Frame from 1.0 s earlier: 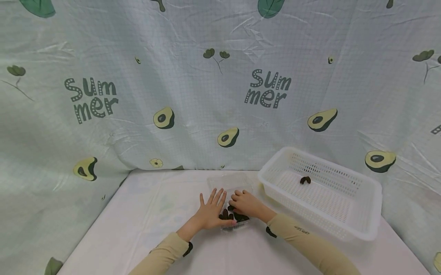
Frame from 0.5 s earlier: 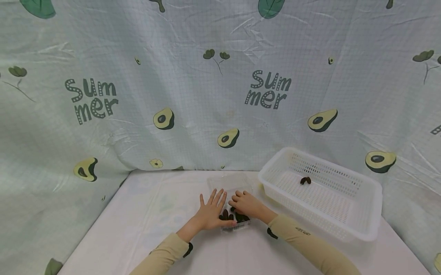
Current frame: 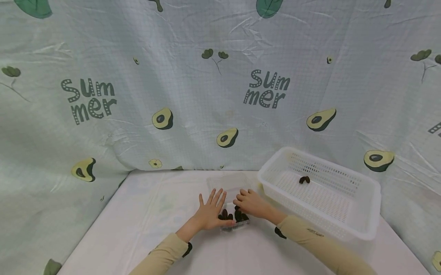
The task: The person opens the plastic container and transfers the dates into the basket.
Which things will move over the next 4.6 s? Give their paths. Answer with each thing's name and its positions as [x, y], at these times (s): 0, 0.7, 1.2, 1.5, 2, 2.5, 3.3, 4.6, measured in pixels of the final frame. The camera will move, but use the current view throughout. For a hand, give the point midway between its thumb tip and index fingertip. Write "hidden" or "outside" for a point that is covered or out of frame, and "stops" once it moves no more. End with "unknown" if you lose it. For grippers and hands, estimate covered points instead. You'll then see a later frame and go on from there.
dark brown date: [237, 208] [253, 205] [280, 192] [294, 184] [307, 171] [311, 168] [311, 173] [308, 183]
right hand: [235, 207] [253, 203] [279, 191] [292, 183] [305, 171] [307, 168] [309, 173] [299, 174]

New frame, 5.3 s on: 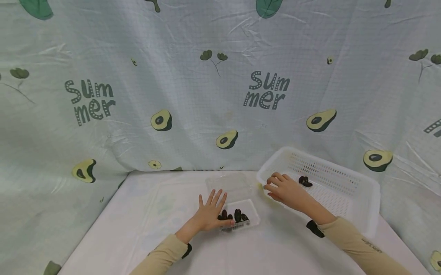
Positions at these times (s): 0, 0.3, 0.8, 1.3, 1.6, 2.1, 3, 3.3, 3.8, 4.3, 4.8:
clump of dark dates: [238, 215] [238, 215] [238, 215] [238, 215] [239, 218] [240, 217] [243, 210] [247, 209] [265, 198] [292, 188] [304, 178]
left hand: [227, 207] [225, 202] [227, 193] [229, 194] [231, 195] unknown
right hand: [264, 192] [251, 201] [238, 210] [237, 215] [236, 217] [237, 219] [240, 211] [245, 209] [263, 201] [286, 189] [298, 178]

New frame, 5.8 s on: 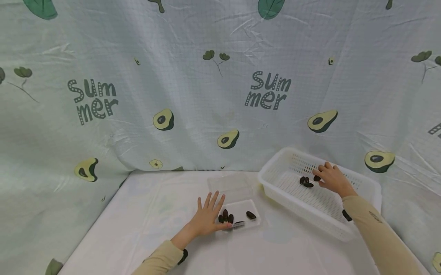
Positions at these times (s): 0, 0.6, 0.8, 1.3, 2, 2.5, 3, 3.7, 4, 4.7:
clump of dark dates: [317, 178] [321, 183] [320, 187] stops
right hand: [314, 179] [317, 183] [317, 183] [301, 176] [285, 191] [265, 202] [251, 207] [247, 214] stops

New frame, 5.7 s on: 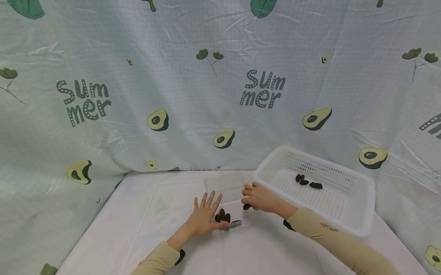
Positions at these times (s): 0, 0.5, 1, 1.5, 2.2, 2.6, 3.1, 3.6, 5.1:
dark brown date: [247, 206] [260, 199] [280, 182] [294, 169] [290, 165] [289, 167] [291, 168] [281, 169] [281, 169]
right hand: [245, 202] [259, 195] [279, 179] [293, 167] [290, 164] [290, 166] [291, 166] [293, 165] [243, 197]

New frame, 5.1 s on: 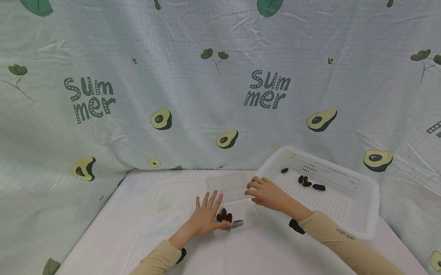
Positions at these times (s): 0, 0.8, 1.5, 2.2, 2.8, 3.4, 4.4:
dark brown date: [229, 217] [229, 217] [230, 218] [234, 216] [243, 211] [272, 190] [301, 168]
right hand: [246, 198] [229, 217] [229, 218] [231, 216] [241, 209] [270, 190] [299, 169]

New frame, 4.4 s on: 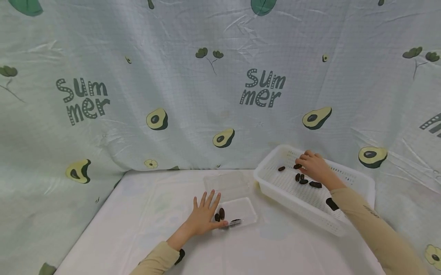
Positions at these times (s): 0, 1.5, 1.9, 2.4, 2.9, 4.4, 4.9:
dark brown date: [298, 167] [290, 177] stops
right hand: [295, 167] [293, 165] [288, 169] [263, 190] [241, 207] [232, 220] [233, 218]

